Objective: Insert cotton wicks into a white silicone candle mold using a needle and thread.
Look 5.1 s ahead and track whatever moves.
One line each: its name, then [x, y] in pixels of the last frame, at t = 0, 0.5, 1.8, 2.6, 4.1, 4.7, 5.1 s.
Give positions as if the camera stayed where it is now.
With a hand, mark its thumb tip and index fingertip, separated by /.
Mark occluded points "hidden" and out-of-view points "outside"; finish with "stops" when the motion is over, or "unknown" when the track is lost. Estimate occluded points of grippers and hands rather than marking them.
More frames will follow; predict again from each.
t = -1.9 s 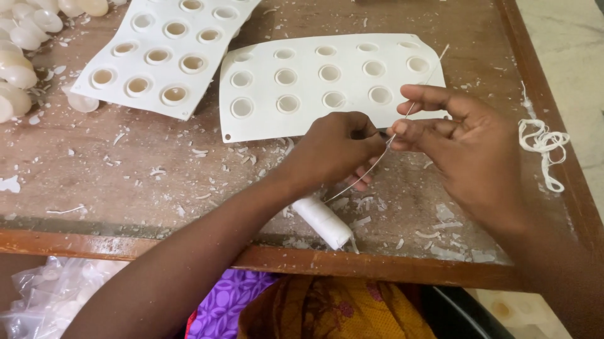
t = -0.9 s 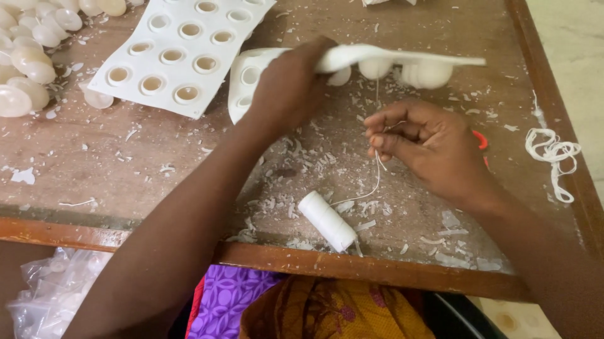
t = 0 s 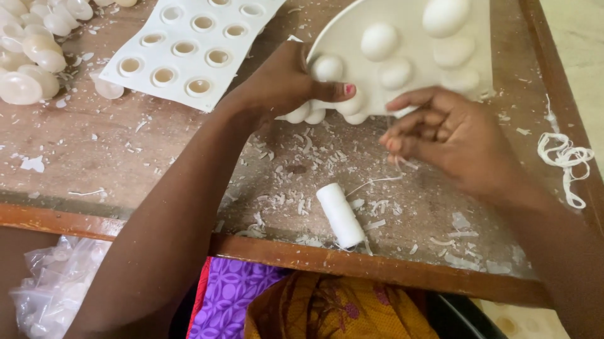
white silicone candle mold: [382, 61] [372, 62] [391, 92] [385, 99] [398, 138] [379, 125] [377, 126]
long metal needle: [389, 130] [368, 140] [379, 132] [379, 51] hidden [433, 102] hidden
left hand: [352, 100]/[340, 86] [352, 90]/[341, 81] [376, 110]/[381, 80] [366, 86]/[364, 75] [382, 116]/[393, 109] [288, 90]/[294, 47] [320, 126]/[330, 95]
right hand: [398, 135]/[394, 103] [377, 167]/[369, 138] [386, 147]/[379, 127] [367, 184]/[371, 180] [494, 53]/[487, 58] [414, 134]/[432, 122] [435, 116]/[447, 116]

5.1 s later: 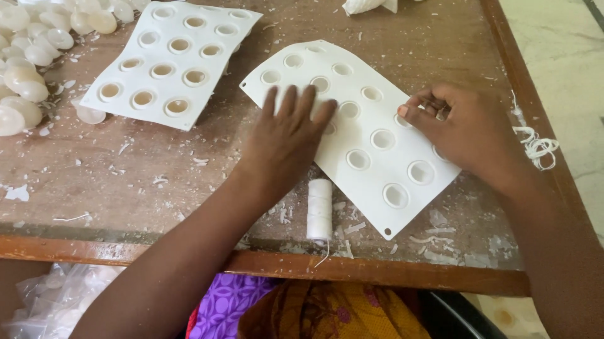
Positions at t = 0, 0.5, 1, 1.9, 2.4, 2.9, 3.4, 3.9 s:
white silicone candle mold: [351, 130] [358, 75] [359, 75] [362, 73] [360, 69] [364, 68] stops
red-handled scissors: [457, 140] [457, 140] [457, 140] [457, 140] [476, 156] [500, 162] [452, 135] [446, 133]
left hand: [299, 133]/[306, 104] [347, 72]/[351, 89] [348, 50]/[351, 75] [353, 53]/[352, 69] [354, 52]/[350, 70] [364, 50]/[359, 68] [376, 55]/[370, 74] [378, 54]/[372, 74]
right hand: [406, 117]/[419, 116] [491, 57]/[491, 63] [373, 132]/[389, 135] [446, 132]/[453, 151] [495, 177]/[499, 153] [511, 184]/[517, 159] [466, 156]/[477, 133] [456, 148]/[465, 135]

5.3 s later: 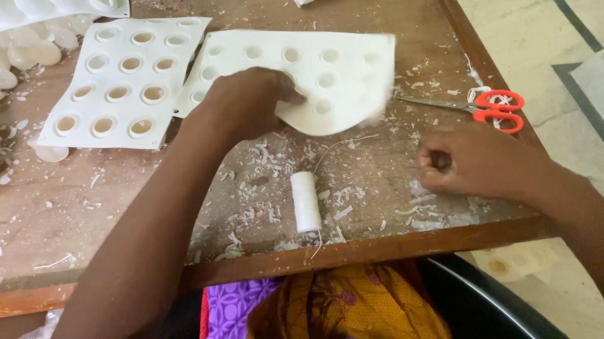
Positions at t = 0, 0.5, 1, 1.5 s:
long metal needle: hidden [403, 72] [434, 65] [432, 71]
left hand: [283, 116]/[294, 92] [352, 131]/[366, 94] [369, 117]/[373, 115] [364, 141]/[361, 139]
right hand: [426, 178]/[433, 170] [418, 102]/[409, 96] [431, 86]/[426, 79] [432, 71]/[436, 67]

